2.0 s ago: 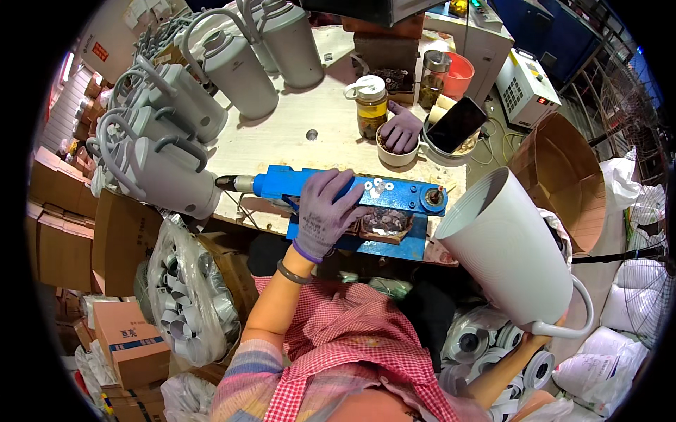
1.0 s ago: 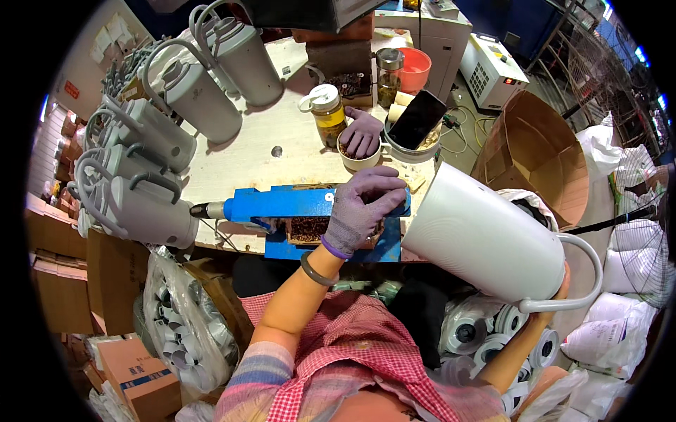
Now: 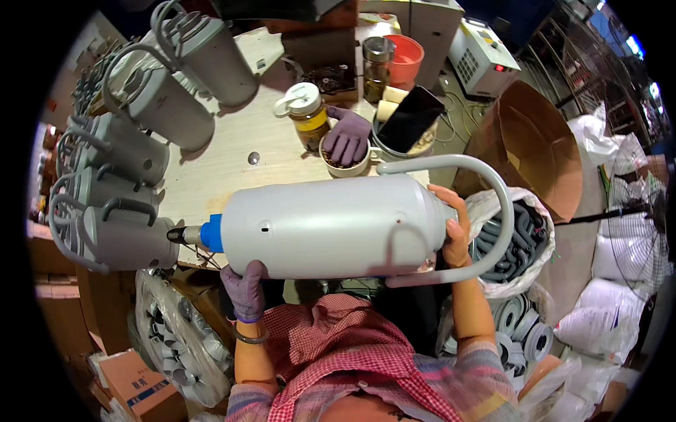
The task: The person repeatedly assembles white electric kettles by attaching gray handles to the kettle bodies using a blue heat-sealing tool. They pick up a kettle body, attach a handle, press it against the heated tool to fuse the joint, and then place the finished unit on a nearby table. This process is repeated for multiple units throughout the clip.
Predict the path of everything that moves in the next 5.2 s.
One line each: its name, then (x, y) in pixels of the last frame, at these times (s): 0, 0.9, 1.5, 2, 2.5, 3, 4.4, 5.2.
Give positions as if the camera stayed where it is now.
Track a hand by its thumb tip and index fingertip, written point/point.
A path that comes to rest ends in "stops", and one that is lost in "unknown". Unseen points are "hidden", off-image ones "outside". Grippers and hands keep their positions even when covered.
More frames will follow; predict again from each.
light gray kettle body: (333, 227) (314, 212) (314, 209) (330, 216) (326, 222) (320, 228) (327, 243) (456, 238)
dark gray handle: hidden (521, 237) (540, 251) (540, 253) (417, 94) (312, 173) (317, 164) (516, 199)
left hand: (250, 258)/(252, 257) (223, 246)/(229, 233) (232, 243)/(234, 235) (255, 242)/(255, 234) (260, 244)/(258, 231) (263, 246)/(266, 237) (239, 258)/(231, 238) (325, 257)/(324, 246)
right hand: (450, 224)/(435, 190) (512, 248)/(522, 246) (545, 264)/(551, 252) (542, 266)/(547, 254) (487, 137)/(442, 158) (327, 185)/(352, 193) (314, 188)/(343, 164) (517, 213)/(516, 203)

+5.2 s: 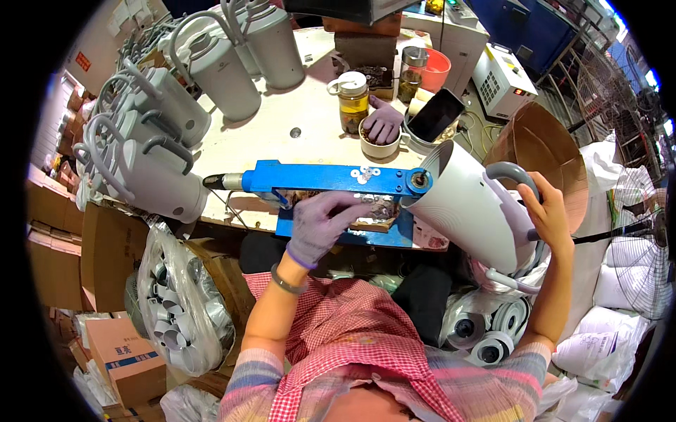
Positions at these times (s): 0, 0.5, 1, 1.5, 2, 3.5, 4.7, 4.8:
light gray kettle body: (470, 209) (474, 207) (472, 204) (467, 213) (474, 217) (443, 181) (481, 206) (498, 227)
dark gray handle: (520, 177) (516, 186) (510, 180) (513, 188) (516, 195) (459, 150) (518, 172) (541, 202)
left hand: (360, 207)/(359, 199) (424, 176)/(424, 168) (425, 181)/(426, 170) (351, 188)/(349, 161) (397, 182)/(399, 170) (397, 178)/(399, 193) (347, 215)/(363, 209) (371, 222)/(388, 215)
right hand: (521, 186)/(521, 183) (516, 196)/(518, 190) (510, 191)/(512, 186) (513, 201)/(515, 198) (517, 207)/(519, 203) (462, 156)/(472, 156) (519, 160)/(529, 182) (545, 185)/(553, 208)

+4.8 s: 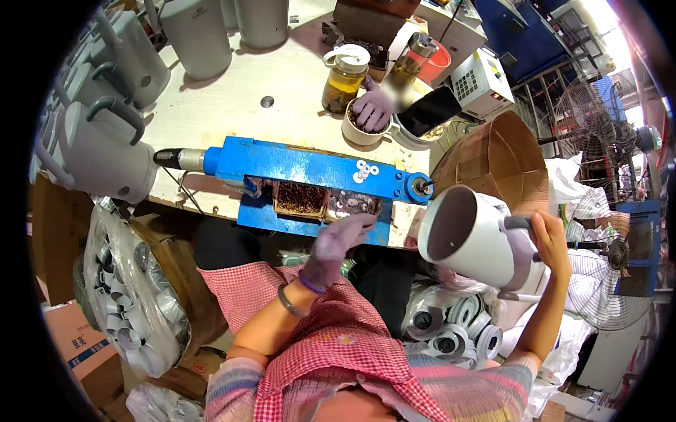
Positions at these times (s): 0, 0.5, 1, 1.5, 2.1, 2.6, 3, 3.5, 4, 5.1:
light gray kettle body: (481, 238) (481, 254) (479, 257) (473, 257) (473, 251) (485, 218) (446, 200) (438, 198) (434, 192) (464, 221)
dark gray handle: (526, 224) (546, 242) (530, 255) (514, 254) (510, 248) (510, 188) (463, 167) (461, 173) (459, 181) (493, 191)
left hand: (355, 223)/(371, 214) (421, 195)/(435, 182) (423, 182)/(428, 178) (413, 164)/(410, 160) (415, 174)/(417, 164) (393, 171)/(394, 134) (397, 182)/(392, 185) (403, 181)/(392, 189) (406, 191)/(404, 186) (385, 258)/(386, 189)
right hand: (534, 210)/(535, 231) (559, 232)/(549, 254) (538, 249)/(533, 267) (522, 251)/(517, 263) (518, 245)/(513, 255) (516, 189)/(509, 188) (460, 163)/(470, 171) (460, 170)/(470, 181) (454, 180)/(472, 184) (496, 182)/(488, 190)

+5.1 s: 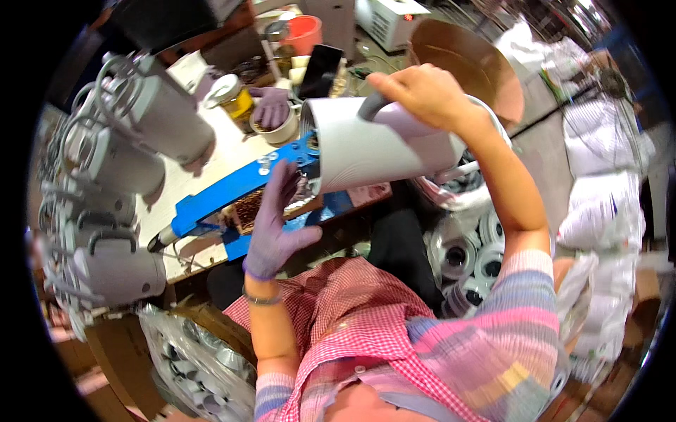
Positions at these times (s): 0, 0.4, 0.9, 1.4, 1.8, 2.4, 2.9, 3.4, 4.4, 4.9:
light gray kettle body: (382, 142) (476, 276) (360, 269) (323, 264) (286, 313) (212, 317) (189, 345) (132, 374) (93, 230) (103, 245)
dark gray handle: (389, 97) (475, 179) (308, 197) (266, 198) (227, 234) (162, 276) (144, 317) (183, 370) (127, 175) (124, 203)
gray round kettle base: hidden hidden (444, 258) (449, 196) (385, 242) (308, 199) (272, 237) (204, 249) (147, 235) (155, 256)
left hand: (313, 222)/(291, 166) (392, 251)/(391, 231) (287, 287)/(278, 273) (254, 298)/(242, 284) (220, 326)/(220, 306) (175, 370)/(162, 364) (161, 394)/(148, 390) unknown
right hand: (375, 87)/(391, 100) (496, 179)/(470, 187) (459, 250)/(466, 240) (479, 230)/(474, 193) (387, 316)/(383, 287) (306, 200)/(252, 167) (261, 215)/(227, 224) (204, 209)/(188, 203) (138, 193)/(136, 153) (128, 208)/(123, 195)

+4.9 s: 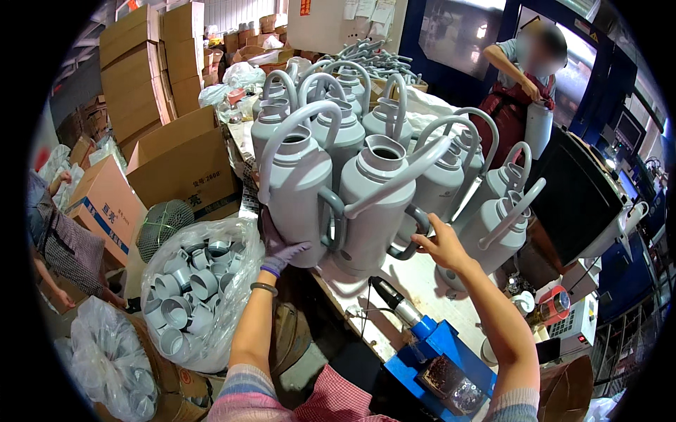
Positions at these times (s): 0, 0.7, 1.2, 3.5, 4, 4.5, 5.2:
gray round kettle base: (357, 266) (367, 245) stops
light gray kettle body: (435, 185) (440, 193) (563, 150) hidden hidden outside outside
light gray kettle with dark handle: (297, 200) (305, 189) (304, 195) (310, 202) stops
left hand: (307, 245)/(271, 212) (311, 232)/(281, 204) (306, 232)/(272, 205) (522, 402)/(526, 394) (473, 396)/(497, 373) (462, 381)/(480, 368) (521, 402)/(527, 395)
right hand: (414, 236)/(420, 220) (440, 150)/(453, 146) (643, 209)/(653, 178) unknown

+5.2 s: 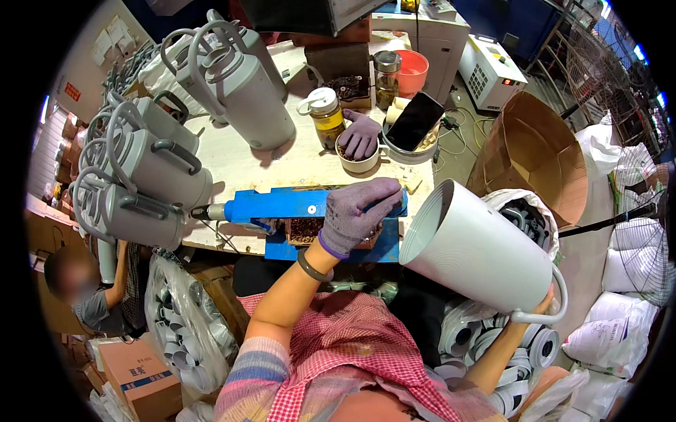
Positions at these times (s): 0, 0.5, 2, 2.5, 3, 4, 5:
light gray kettle body: (478, 249) (484, 244) (345, 209) (333, 208) stops
dark gray handle: hidden hidden hidden (512, 243) (551, 259) (401, 80) (330, 147)
left hand: (393, 197)/(395, 185) (399, 197)/(396, 185) (260, 227)/(258, 226) (245, 224)/(250, 213) (251, 214)/(253, 205) (282, 215)/(283, 209) (287, 216)/(287, 213)
right hand: (550, 286)/(543, 271) (557, 279)/(552, 262) (447, 223)/(444, 191) (509, 259)/(513, 254) (538, 272)/(545, 264) (413, 130)/(412, 88) (341, 159)/(343, 151)

